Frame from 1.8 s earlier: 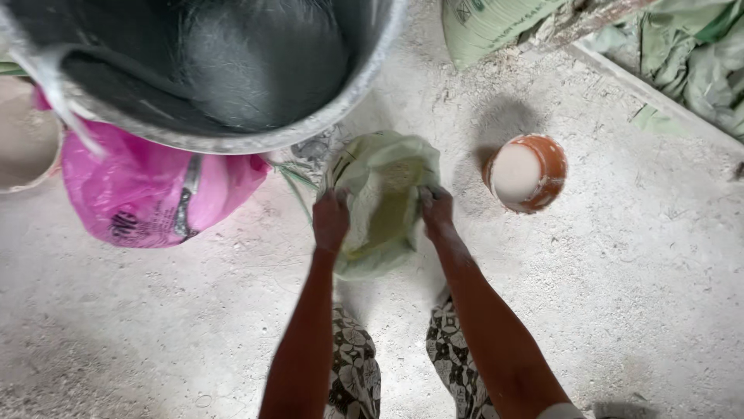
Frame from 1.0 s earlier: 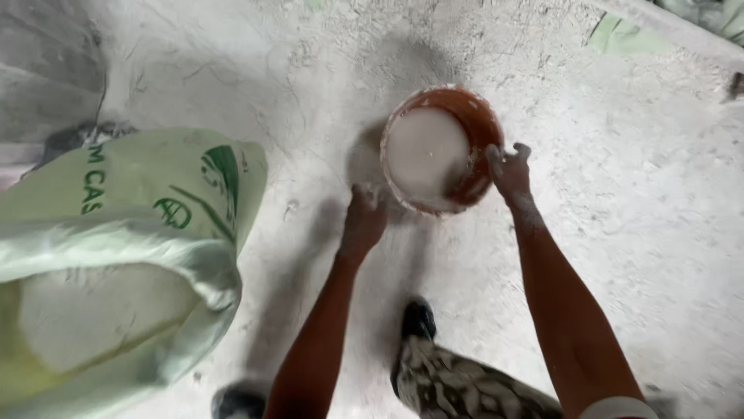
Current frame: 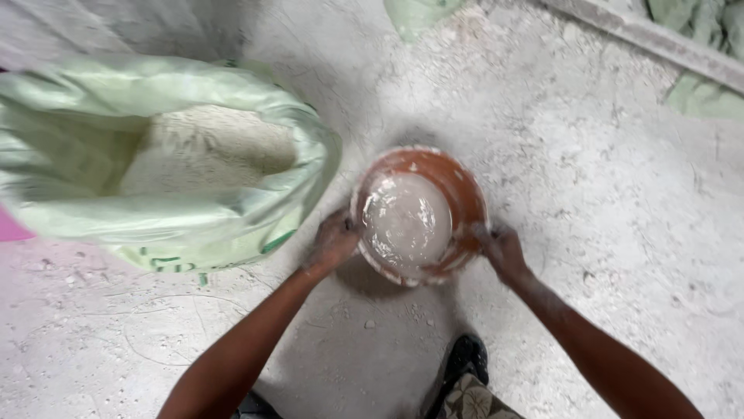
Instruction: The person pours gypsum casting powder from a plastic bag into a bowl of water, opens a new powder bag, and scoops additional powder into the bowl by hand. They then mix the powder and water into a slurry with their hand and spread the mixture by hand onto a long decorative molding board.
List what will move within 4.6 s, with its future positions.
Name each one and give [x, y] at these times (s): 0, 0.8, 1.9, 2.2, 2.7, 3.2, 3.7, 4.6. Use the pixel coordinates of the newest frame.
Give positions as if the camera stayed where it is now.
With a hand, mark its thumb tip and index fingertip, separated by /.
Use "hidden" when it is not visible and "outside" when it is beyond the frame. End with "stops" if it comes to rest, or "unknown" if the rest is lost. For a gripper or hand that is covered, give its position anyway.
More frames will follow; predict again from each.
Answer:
open light green plastic bag of gypsum powder: [169, 163] [212, 159] [195, 166] [163, 159] [163, 159] [200, 171] [195, 164] [164, 172]
left hand: [372, 222]/[366, 219] [119, 184]/[56, 114] [64, 187]/outside [251, 238]/[205, 168] [251, 215]/[224, 173] [121, 180]/[109, 140] [123, 201]/[109, 134] [180, 191]/[150, 142]
right hand: [473, 221]/[468, 225] [226, 129]/[222, 111] [217, 176]/[213, 156] [312, 158]/[299, 140] [409, 203]/[407, 190] [326, 144]/[324, 144] [217, 187]/[230, 178] [282, 138]/[256, 146]

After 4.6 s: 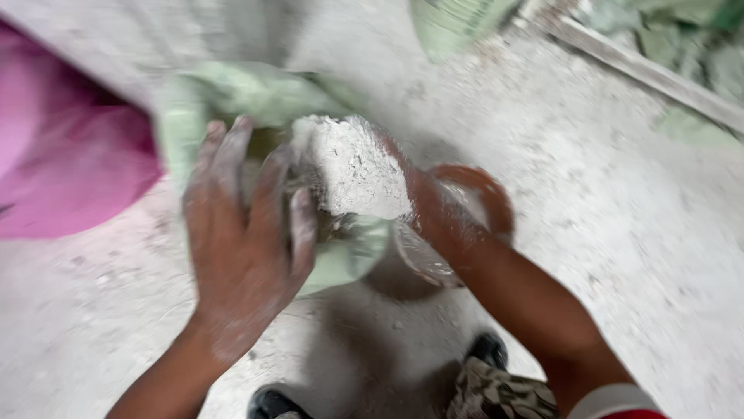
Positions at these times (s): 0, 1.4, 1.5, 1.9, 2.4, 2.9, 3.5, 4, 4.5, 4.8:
left hand: [294, 192]/[278, 147] [237, 210]/[222, 153] [245, 200]/[224, 145] [248, 184]/[209, 142] [379, 256]/[358, 181] [412, 272]/[408, 222] [228, 182]/[215, 137] [227, 174]/[199, 112] [416, 331]/[423, 292] [395, 310]/[419, 256]
right hand: [348, 148]/[317, 155] [300, 193]/[327, 170] [298, 221]/[322, 219] [287, 179]/[279, 197] [434, 141]/[411, 145] [460, 192]/[454, 180] [255, 160]/[263, 142] [288, 200]/[284, 213] [472, 166]/[433, 176] [466, 199]/[458, 184]

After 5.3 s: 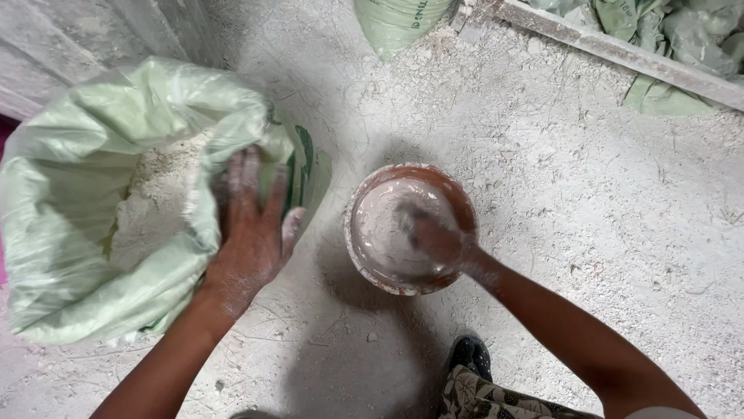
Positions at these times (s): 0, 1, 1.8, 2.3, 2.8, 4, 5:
open light green plastic bag of gypsum powder: [157, 200] outside stops
orange plastic mixing bowl: [410, 228] [416, 229] outside hidden hidden hidden hidden
left hand: [308, 207]/[284, 157] [377, 249]/[359, 261] outside/[659, 268] unknown
right hand: [402, 236]/[403, 234] [436, 196]/[453, 201] outside unknown

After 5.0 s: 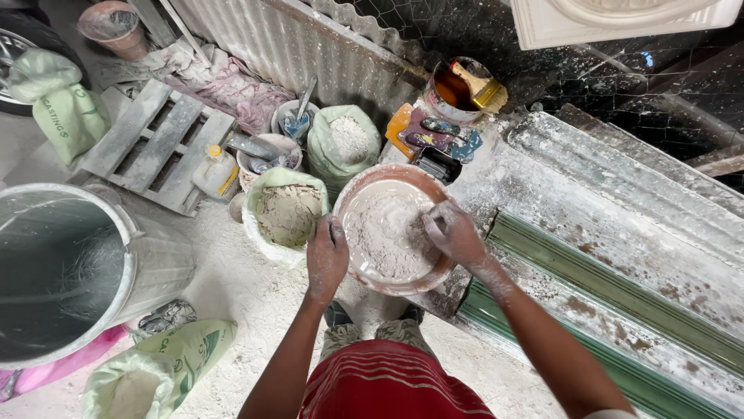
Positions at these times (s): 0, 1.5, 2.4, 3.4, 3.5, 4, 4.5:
left hand: [336, 225]/[334, 218] [345, 212]/[330, 204] stops

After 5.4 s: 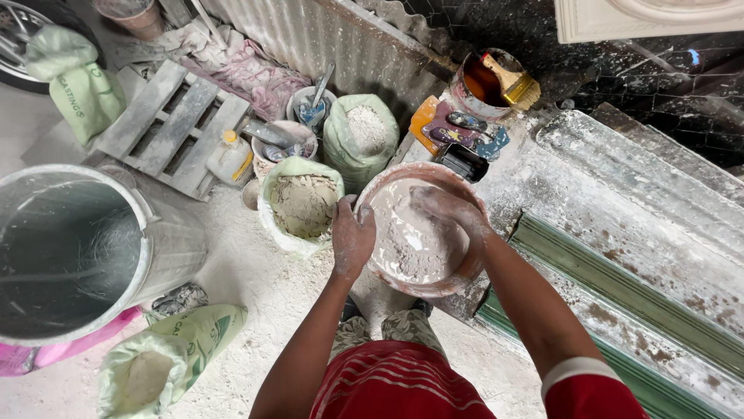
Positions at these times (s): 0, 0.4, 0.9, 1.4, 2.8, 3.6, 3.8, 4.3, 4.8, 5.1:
right hand: [411, 189]/[406, 192] [415, 184]/[410, 201] [410, 247]/[415, 258] [416, 210]/[419, 207] [391, 244]/[400, 245] [399, 213]/[403, 211] [390, 235]/[393, 231] [409, 246]/[412, 239] [416, 231]/[416, 228] [407, 237]/[408, 233]

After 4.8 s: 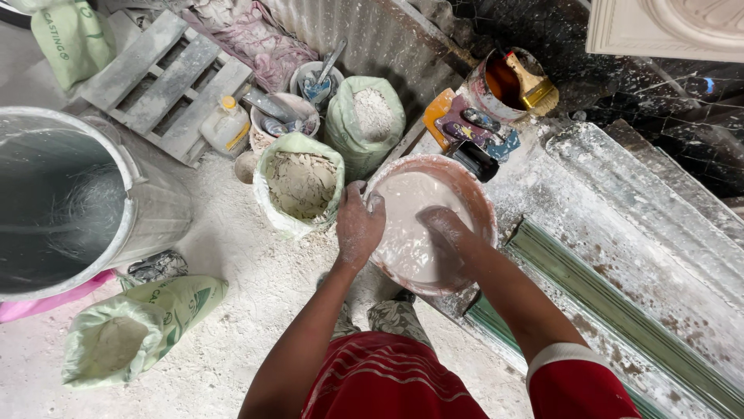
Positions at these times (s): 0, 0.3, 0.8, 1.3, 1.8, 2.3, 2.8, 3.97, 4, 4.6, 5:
orange plastic mixing bowl: [429, 225] [429, 225] [429, 224] [424, 220] [410, 211] [412, 215] [419, 218] stops
left hand: [378, 198]/[360, 183] [377, 197]/[360, 184] [378, 197]/[358, 184] [369, 191]/[349, 179] [354, 189]/[339, 184] [357, 206]/[337, 201] [367, 211]/[345, 205] stops
right hand: [415, 225]/[414, 221] [405, 229]/[406, 225] [405, 239]/[408, 234] [406, 240]/[408, 229] [388, 216]/[385, 203] [396, 240]/[391, 227] [422, 230]/[418, 218] [408, 242]/[403, 229] [410, 242]/[404, 229] [397, 240]/[392, 226] [409, 231]/[399, 217]

